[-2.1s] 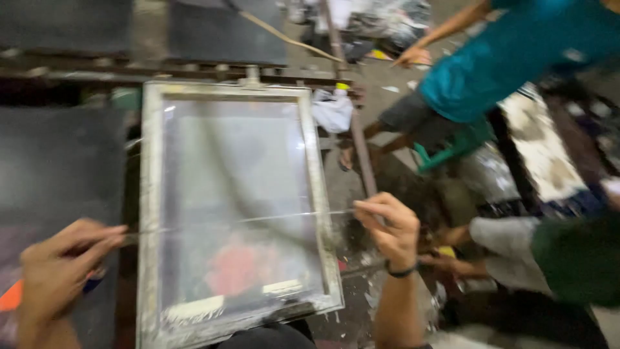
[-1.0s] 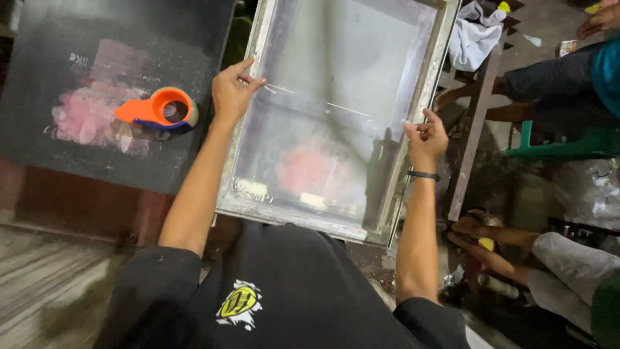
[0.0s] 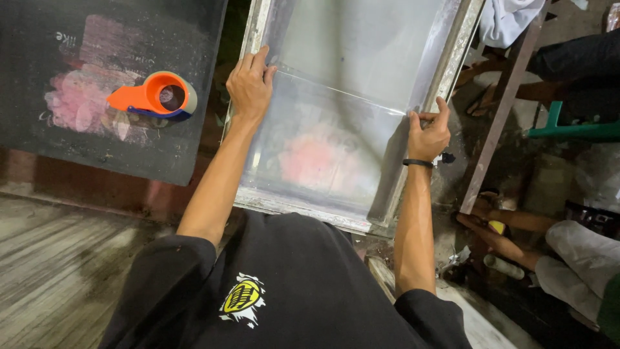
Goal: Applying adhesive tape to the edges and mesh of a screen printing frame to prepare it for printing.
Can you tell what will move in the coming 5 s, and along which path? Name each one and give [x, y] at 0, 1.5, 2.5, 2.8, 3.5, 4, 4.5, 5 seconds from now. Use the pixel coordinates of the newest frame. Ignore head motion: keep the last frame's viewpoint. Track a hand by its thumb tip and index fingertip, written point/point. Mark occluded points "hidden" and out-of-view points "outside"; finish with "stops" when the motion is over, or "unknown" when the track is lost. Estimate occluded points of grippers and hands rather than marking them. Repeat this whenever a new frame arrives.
orange and blue tape dispenser: [156, 97] [156, 97] [156, 97] [156, 97] [156, 97] [156, 97] [156, 97] [140, 106]
left hand: [274, 68]/[266, 48] [333, 119]/[331, 107] [334, 101]/[324, 67] [316, 82]/[291, 48] [343, 117]/[337, 79] [311, 90]/[288, 53] [220, 183]/[225, 181] [154, 212]/[161, 210]
right hand: [413, 111]/[439, 98] [334, 120]/[344, 103] [344, 107]/[375, 86] [378, 100]/[415, 86] [340, 114]/[361, 89] [380, 105]/[414, 87] [259, 155]/[261, 155] [160, 126]/[153, 107]

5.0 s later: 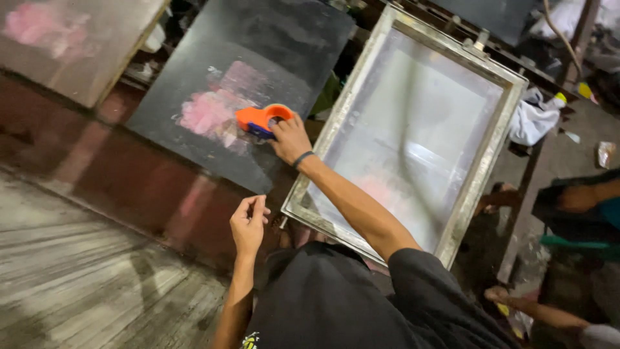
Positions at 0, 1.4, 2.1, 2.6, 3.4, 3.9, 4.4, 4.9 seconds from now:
orange and blue tape dispenser: [265, 121] [525, 87] [540, 116] [545, 90] [270, 113] [271, 119] stops
long clear tape strip: hidden [468, 45] [470, 54] [489, 56] [204, 211] [233, 170] [346, 114] [428, 59]
left hand: [261, 199]/[264, 200] [417, 20]/[416, 23] [406, 23]/[405, 29] [447, 57]/[449, 51] [223, 168]/[210, 185] [241, 110]/[239, 121] [374, 58]/[355, 67] outside
right hand: [267, 141]/[270, 126] [542, 109]/[553, 87] [549, 137]/[564, 117] [534, 100]/[562, 102] [267, 133]/[269, 123] [282, 199]/[251, 171] [322, 173]/[313, 158] [459, 139]/[458, 137]

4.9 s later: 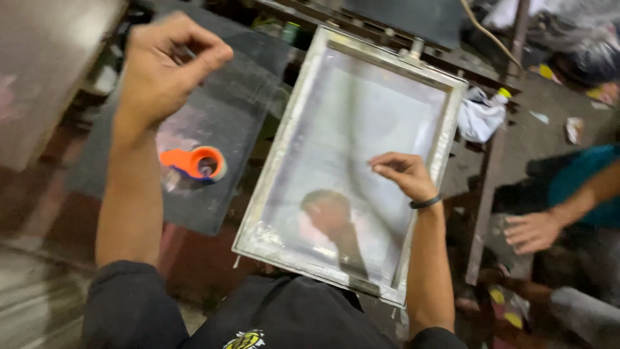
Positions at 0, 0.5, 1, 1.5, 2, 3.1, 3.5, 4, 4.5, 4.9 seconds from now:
long clear tape strip: [295, 111] [388, 83] [381, 84] [382, 85] [381, 85] [378, 84] [378, 84] [378, 84] [378, 84] hidden
left hand: [228, 47]/[222, 54] [334, 57]/[332, 49] [335, 58]/[330, 43] [336, 58]/[331, 49] [335, 61]/[330, 40] [378, 93]/[374, 81] [367, 77]/[351, 57] [364, 67]/[338, 46] [293, 161]/[282, 148] [204, 256]/[212, 258]
right hand: [375, 169]/[374, 166] [454, 99]/[455, 100] [443, 97]/[444, 94] [440, 101]/[458, 82] [441, 101]/[461, 79] [378, 108]/[393, 93] [399, 100]/[420, 89] [407, 89]/[436, 90] [370, 125]/[380, 116] [184, 208]/[191, 172]

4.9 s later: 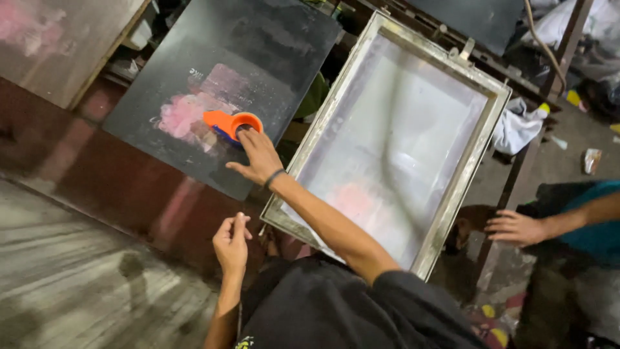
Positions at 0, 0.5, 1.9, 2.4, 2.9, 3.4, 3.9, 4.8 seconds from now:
orange and blue tape dispenser: [234, 126] [247, 171] [426, 185] [363, 147] [244, 87] [239, 107] [234, 125] [234, 125]
long clear tape strip: hidden hidden [257, 157] [87, 171] [184, 262] [225, 187] [280, 125] [470, 68]
left hand: [241, 214]/[248, 218] [195, 199]/[185, 184] [140, 132]/[139, 131] outside/[1, 166] [198, 314]/[211, 277] [201, 145]/[196, 171] [247, 45]/[224, 61] [408, 22]/[405, 9]
right hand: [225, 166]/[237, 132] [263, 181]/[264, 169] [452, 209]/[451, 175] [375, 179]/[394, 152] [237, 100]/[257, 99] [214, 191]/[192, 217] [328, 188]/[320, 174] [548, 108]/[563, 94]

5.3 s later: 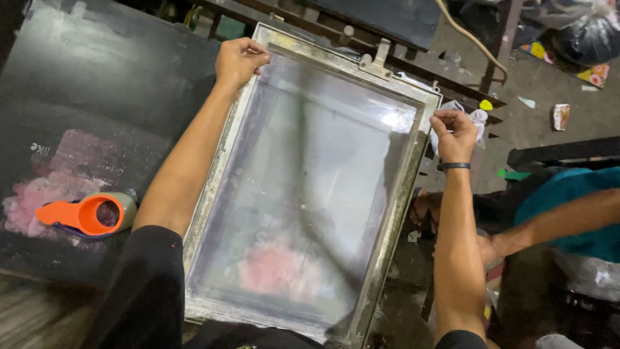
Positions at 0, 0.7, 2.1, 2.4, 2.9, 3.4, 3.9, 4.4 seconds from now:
long clear tape strip: [349, 92] [342, 83] [342, 78] [344, 80] [344, 80] [344, 80] hidden hidden
left hand: [270, 56]/[266, 55] [270, 56]/[269, 29] [274, 62]/[258, 35] [326, 95]/[319, 78] [303, 70]/[282, 51] [303, 53]/[281, 47] [262, 122]/[246, 110] [204, 254]/[182, 253]
right hand: [434, 116]/[437, 114] [420, 110]/[445, 89] [408, 110]/[436, 97] [338, 110]/[354, 95] [376, 101]/[406, 98] [388, 92]/[409, 98] [387, 196]/[399, 190] [353, 294]/[370, 304]

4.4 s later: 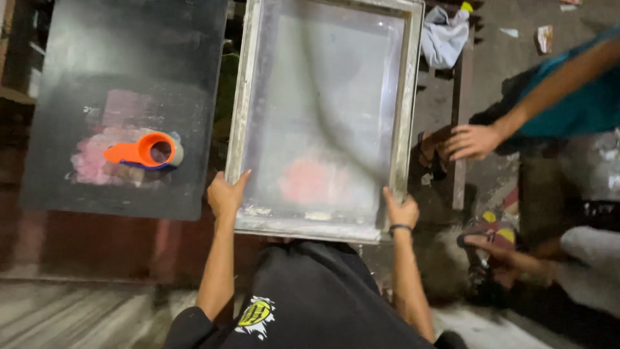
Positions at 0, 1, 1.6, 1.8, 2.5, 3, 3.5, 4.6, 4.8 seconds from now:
metal screen printing frame: [325, 111] [381, 255] [319, 120] [314, 112] [313, 90] [325, 103] stops
orange and blue tape dispenser: [147, 151] [147, 151] [147, 151] [147, 151] [152, 151] [234, 175] [331, 173] [383, 101] [388, 105]
short clear tape piece: hidden hidden hidden hidden hidden hidden hidden [332, 180] [350, 185]
left hand: [247, 171]/[227, 178] outside [226, 155]/[219, 163] [236, 129]/[228, 142] [223, 188]/[224, 187] [175, 188]/[189, 191] [296, 165]/[299, 162] [359, 164]/[359, 159] [354, 177]/[352, 175]
right hand: [383, 189]/[399, 199] outside [402, 190]/[402, 197] [390, 174]/[390, 185] [155, 178]/[151, 153] [250, 179]/[248, 173] [351, 205]/[354, 166] [372, 117]/[387, 115] [373, 119]/[390, 119]

